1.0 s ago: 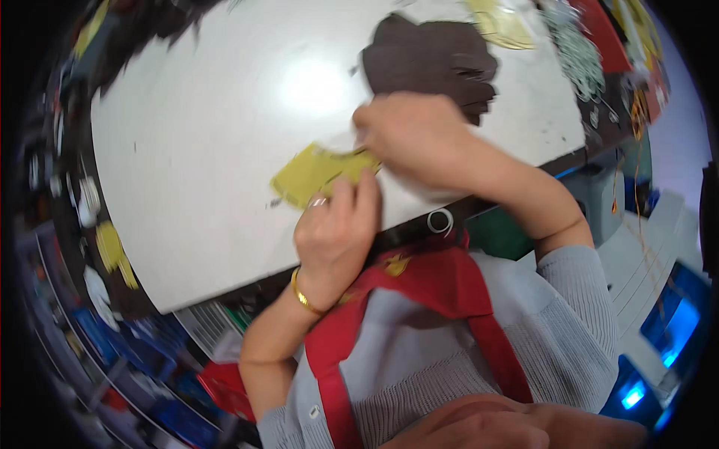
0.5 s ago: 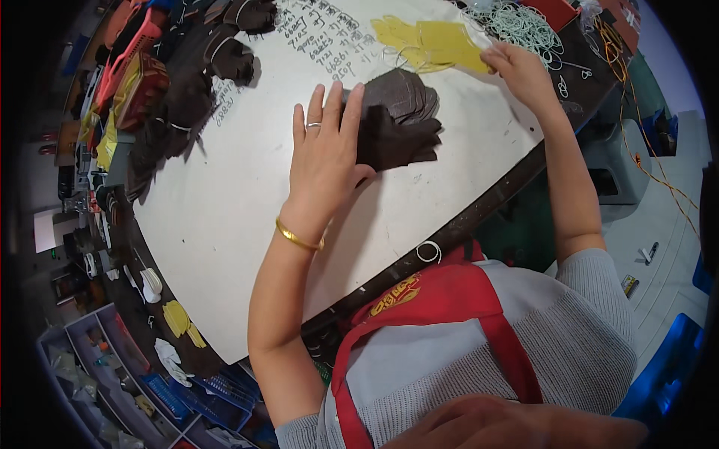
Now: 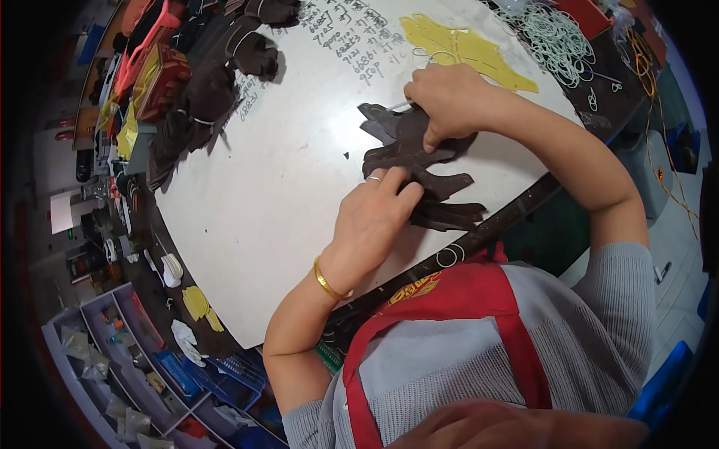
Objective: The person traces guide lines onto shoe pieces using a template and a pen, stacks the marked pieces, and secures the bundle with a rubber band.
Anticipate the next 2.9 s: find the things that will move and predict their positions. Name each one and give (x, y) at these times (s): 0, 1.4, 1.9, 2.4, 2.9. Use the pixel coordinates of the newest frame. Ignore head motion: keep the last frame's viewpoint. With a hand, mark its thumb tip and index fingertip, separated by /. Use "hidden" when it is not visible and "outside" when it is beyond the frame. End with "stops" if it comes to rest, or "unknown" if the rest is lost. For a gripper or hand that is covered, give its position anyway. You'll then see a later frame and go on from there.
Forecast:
stack of dark brown shoe pieces: (420, 164) (339, 207) (361, 190) (340, 209) (355, 215)
thin silver pen: (399, 106) (357, 220) (400, 180) (433, 52) (419, 148)
pale rubber band: hidden hidden hidden (415, 58) (378, 160)
left hand: (398, 216)/(411, 189) (359, 221)/(308, 185) (368, 214)/(325, 178) (353, 223)/(330, 182) (364, 235)/(339, 192)
right hand: (433, 143)/(421, 99) (376, 210)/(350, 182) (370, 139)/(347, 128) (422, 74)/(424, 66) (379, 171)/(381, 189)

